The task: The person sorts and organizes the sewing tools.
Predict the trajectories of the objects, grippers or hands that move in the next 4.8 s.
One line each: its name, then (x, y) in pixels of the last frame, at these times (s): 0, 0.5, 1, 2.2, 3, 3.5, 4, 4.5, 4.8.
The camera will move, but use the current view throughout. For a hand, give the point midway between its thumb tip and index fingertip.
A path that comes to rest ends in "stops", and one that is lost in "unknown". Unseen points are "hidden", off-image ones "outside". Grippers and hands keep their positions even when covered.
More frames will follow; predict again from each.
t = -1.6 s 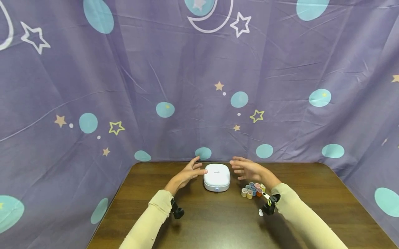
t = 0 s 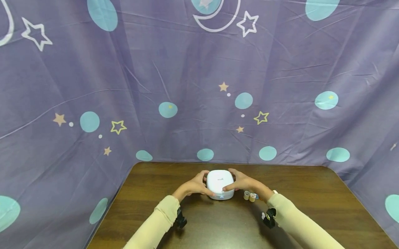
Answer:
right hand: (221, 179) (217, 185) (216, 190) stops

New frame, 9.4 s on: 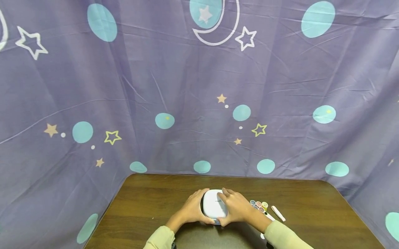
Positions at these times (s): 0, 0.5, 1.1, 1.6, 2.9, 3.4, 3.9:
right hand: (214, 207) (213, 205) (214, 205) (216, 204) (217, 186) (217, 179) (217, 172)

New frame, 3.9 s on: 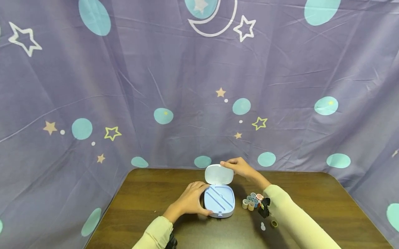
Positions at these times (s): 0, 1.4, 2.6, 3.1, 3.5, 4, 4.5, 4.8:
right hand: (217, 166) (225, 164) (229, 161) (227, 160) (221, 176) (217, 195) stops

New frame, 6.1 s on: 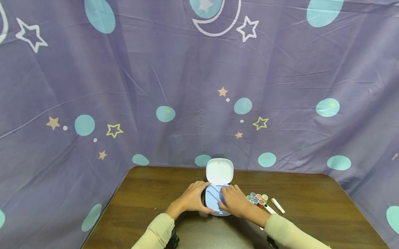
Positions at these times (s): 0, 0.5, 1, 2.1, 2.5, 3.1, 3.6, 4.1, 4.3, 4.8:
light blue insert tray: (220, 198) (220, 198) (220, 198) (220, 198) (220, 197) (222, 195) (226, 192) (238, 180) (246, 175) (268, 168)
right hand: (217, 198) (217, 198) (217, 199) (217, 198) (218, 197) (220, 195) (224, 192) (236, 180) (243, 175) (265, 168)

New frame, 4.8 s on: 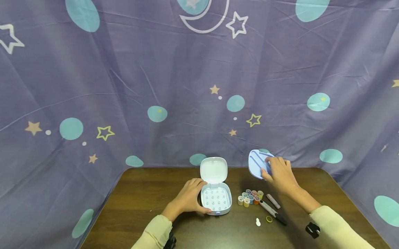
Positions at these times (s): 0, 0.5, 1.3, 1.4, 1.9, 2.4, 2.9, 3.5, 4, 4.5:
light blue insert tray: (262, 165) (275, 169) (280, 180) (280, 181) (279, 184) stops
right hand: (260, 165) (272, 169) (277, 180) (277, 181) (277, 185) stops

